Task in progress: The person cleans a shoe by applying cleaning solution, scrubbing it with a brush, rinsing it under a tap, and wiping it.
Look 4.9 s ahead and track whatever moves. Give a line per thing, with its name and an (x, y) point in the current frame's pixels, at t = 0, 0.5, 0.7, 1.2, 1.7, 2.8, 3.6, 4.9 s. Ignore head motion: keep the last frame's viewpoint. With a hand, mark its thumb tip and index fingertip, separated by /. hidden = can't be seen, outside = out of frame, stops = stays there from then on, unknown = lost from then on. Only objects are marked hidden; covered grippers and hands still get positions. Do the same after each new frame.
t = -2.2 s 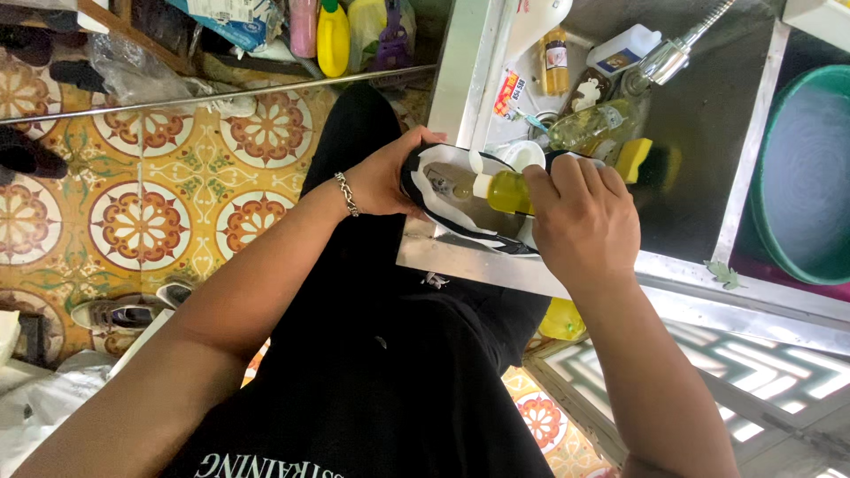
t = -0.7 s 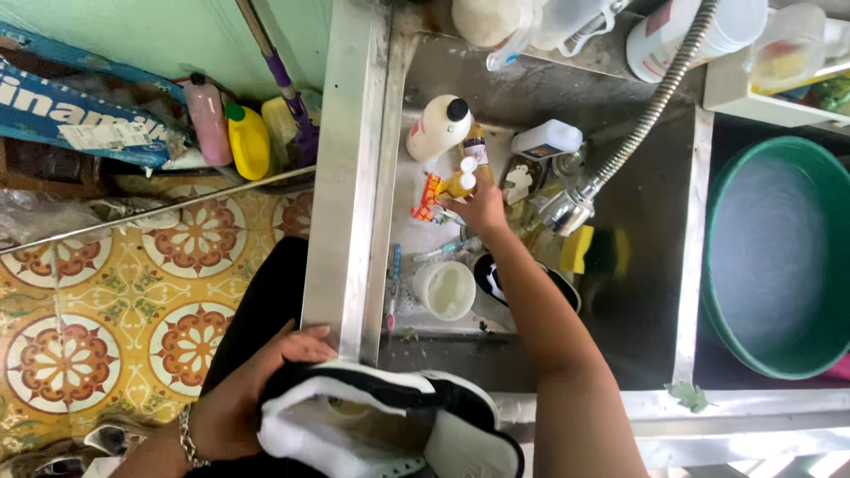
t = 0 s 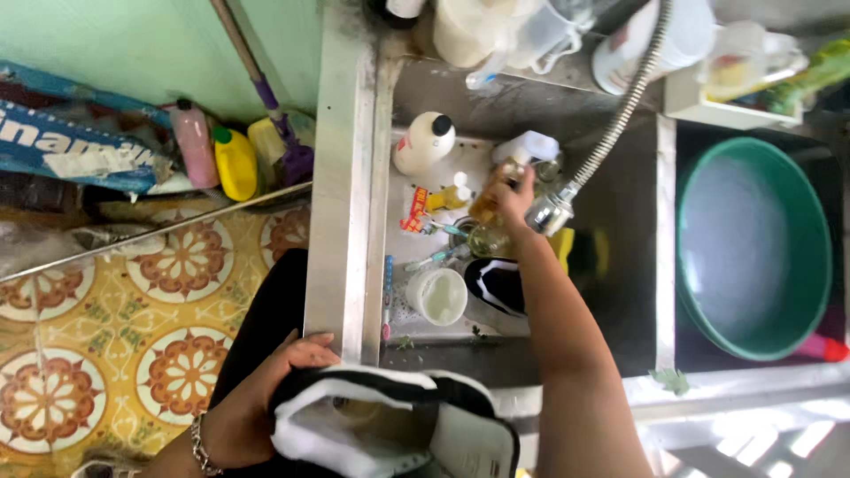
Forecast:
black and white sneaker: (392, 425) (382, 392) (386, 387) (400, 395) (400, 405) (390, 407) (397, 405) (371, 435)
clear bottle of amber liquid: (495, 190) (577, 403) (550, 450) outside outside (531, 435) (547, 268) (424, 236)
left hand: (318, 395)/(334, 366) (320, 426)/(321, 346) (319, 426)/(316, 345) (327, 437)/(315, 351) (332, 446)/(318, 360) (334, 445)/(320, 359) (330, 439)/(332, 356) (301, 466)/(298, 399)
right hand: (496, 189)/(523, 162) (632, 392)/(617, 366) (610, 448)/(584, 420) outside outside/(554, 477) (484, 413)/(490, 412) (558, 229)/(572, 225) (470, 336)/(466, 322)

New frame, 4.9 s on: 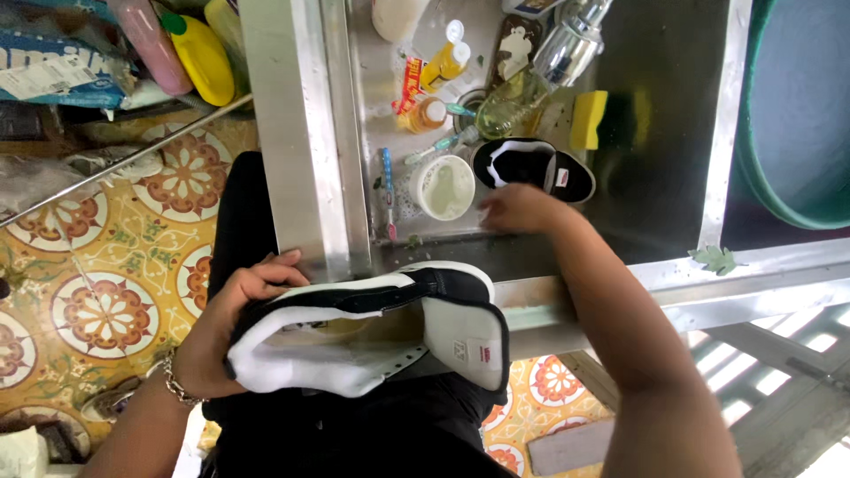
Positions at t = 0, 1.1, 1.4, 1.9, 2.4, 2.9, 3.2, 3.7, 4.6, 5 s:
black and white sneaker: (369, 332) (364, 332) (360, 341) (349, 340) (380, 319) (392, 299) (385, 324) (383, 330) (388, 334) (398, 321)
black scrub brush: (538, 173) (538, 173) (538, 173) (538, 173) (543, 185) outside outside outside outside outside
left hand: (297, 365)/(285, 302) (289, 353)/(284, 294) (282, 305)/(305, 293) (282, 293)/(295, 280) (312, 351)/(300, 276) (323, 355)/(304, 259) (320, 367)/(308, 279) (322, 370)/(318, 283) (329, 368)/(318, 292) (333, 362)/(323, 284)
right hand: (484, 226)/(480, 211) (497, 130)/(493, 127) (545, 143)/(557, 135) (576, 127)/(598, 122) (547, 208)/(556, 179) (437, 412)/(423, 363) (442, 405)/(432, 374) (351, 388)/(354, 373) (410, 392)/(412, 381) (412, 394)/(410, 378)

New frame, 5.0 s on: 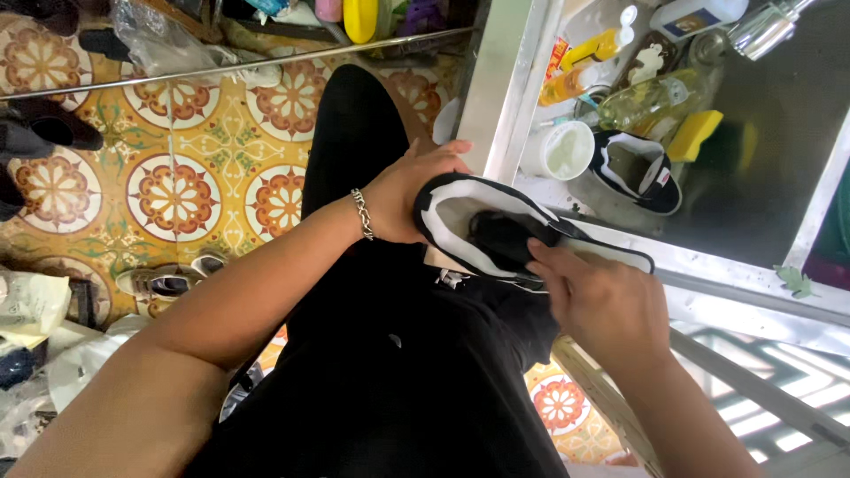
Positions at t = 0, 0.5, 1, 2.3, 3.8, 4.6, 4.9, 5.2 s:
black and white sneaker: (518, 232) (508, 228) (503, 221) (516, 229) (505, 217) (506, 216) (517, 226) (518, 228)
black scrub brush: (521, 244) (494, 228) (480, 218) (511, 245) (478, 218) (479, 218) (513, 240) (515, 242)
left hand: (445, 253)/(465, 181) (446, 258)/(468, 187) (441, 254)/(466, 177) (449, 250)/(466, 181) (451, 245)/(461, 161) (447, 243)/(463, 168) stops
right hand: (548, 269)/(543, 262) (513, 241)/(501, 234) (497, 230)/(495, 231) (534, 255)/(533, 255) (492, 231)/(495, 228) (502, 232)/(502, 227) (534, 254)/(534, 246) (534, 257)/(533, 254)

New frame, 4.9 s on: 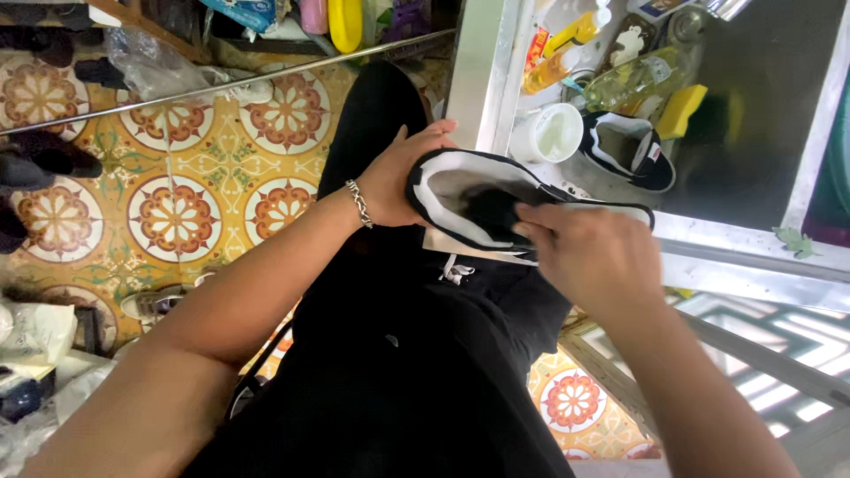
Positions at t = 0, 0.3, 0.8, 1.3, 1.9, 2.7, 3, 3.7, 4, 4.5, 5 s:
black and white sneaker: (511, 206) (512, 207) (514, 206) (497, 200) (514, 202) (561, 219) (552, 212) (634, 111) (654, 93) (653, 138) (658, 145)
black scrub brush: (509, 216) (510, 217) (512, 218) (475, 195) (491, 206) (627, 237) (679, 233) (693, 292) (684, 282) (679, 191) (635, 207)
left hand: (443, 235)/(455, 157) (441, 235)/(456, 156) (444, 237)/(456, 160) (443, 229)/(455, 159) (438, 226)/(449, 149) (511, 298)/(483, 215) (469, 188)/(494, 214) (605, 43)/(643, 86) (640, 28)/(665, 44) (691, 94)/(669, 110) (700, 102)/(664, 134)
right hand: (529, 225)/(529, 219) (530, 228)/(529, 226) (533, 230)/(539, 231) (497, 206)/(492, 206) (508, 220)/(509, 217) (547, 247)/(579, 255) (587, 250)/(621, 253) (676, 319)/(675, 292) (673, 316)/(702, 292) (671, 208)/(684, 204) (642, 232)/(646, 233)

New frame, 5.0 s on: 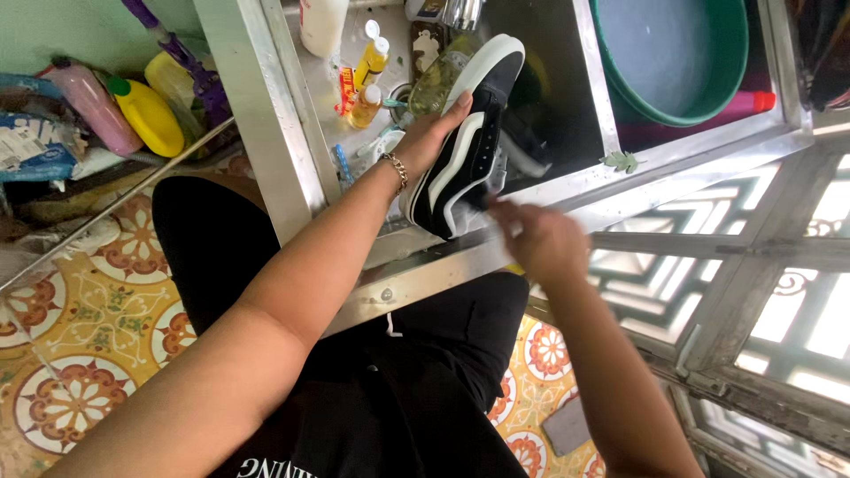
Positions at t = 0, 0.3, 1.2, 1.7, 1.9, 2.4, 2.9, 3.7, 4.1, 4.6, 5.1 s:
black and white sneaker: (467, 143) (467, 152) (463, 154) (464, 154) (466, 155) (459, 152) (465, 143) (456, 119) (474, 157) (463, 153) (444, 142)
black scrub brush: (481, 199) (504, 191) (467, 226) (506, 201) (463, 238) (496, 211) (457, 246) (463, 193) (513, 163) (475, 177) (464, 167)
left hand: (474, 102)/(471, 128) (486, 100)/(482, 134) (480, 102)/(476, 133) (475, 111)/(472, 132) (486, 110)/(483, 133) (478, 109)/(471, 138) (468, 110)/(467, 105) (432, 83)/(443, 90) (465, 96)/(491, 110) (439, 102)/(466, 115) (429, 83)/(446, 97)
right hand: (495, 218)/(500, 216) (504, 205)/(507, 206) (485, 242)/(483, 239) (512, 217)/(516, 215) (480, 256)/(480, 251) (500, 230)/(504, 227) (469, 246)/(470, 273) (454, 206)/(455, 193) (521, 177)/(525, 173) (491, 193)/(482, 184) (470, 190)/(460, 179)

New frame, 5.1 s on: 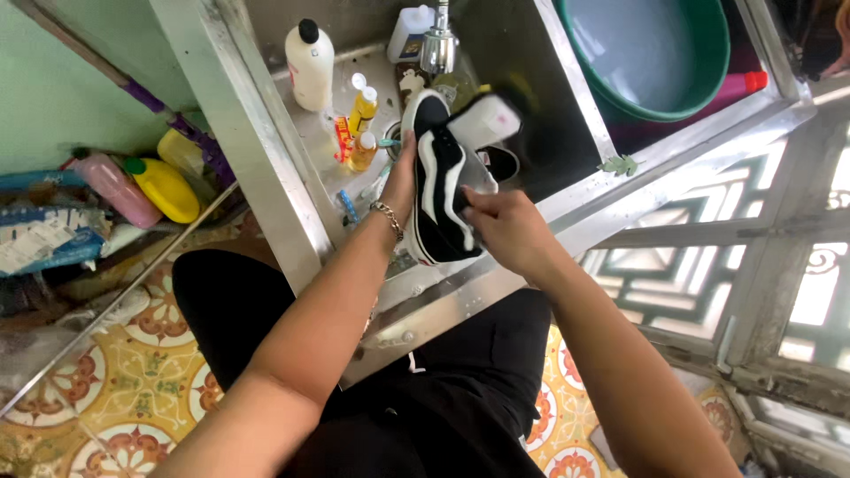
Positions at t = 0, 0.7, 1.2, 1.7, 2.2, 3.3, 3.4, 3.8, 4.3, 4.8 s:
black and white sneaker: (441, 179) (452, 180) (466, 200) (459, 193) (465, 187) (469, 201) (459, 192) (458, 188) (476, 209) (466, 199)
black scrub brush: (464, 202) (472, 210) (491, 184) (480, 212) hidden hidden hidden hidden hidden hidden
left hand: (418, 129)/(438, 136) (439, 124)/(445, 149) (475, 147)/(479, 152) (464, 149)/(473, 148) (469, 129)/(464, 143) (465, 156)/(471, 158) (454, 146)/(464, 166) (448, 144)/(455, 145) (482, 173)/(488, 178) (470, 152)/(477, 166)
right hand: (471, 223)/(461, 213) (476, 226)/(466, 224) (494, 194)/(478, 197) (484, 241)/(475, 245) (483, 199)/(472, 183) (485, 234)/(480, 234) (484, 238)/(472, 239) (481, 253)/(472, 260) (475, 257)/(466, 257) (475, 224)/(475, 223)

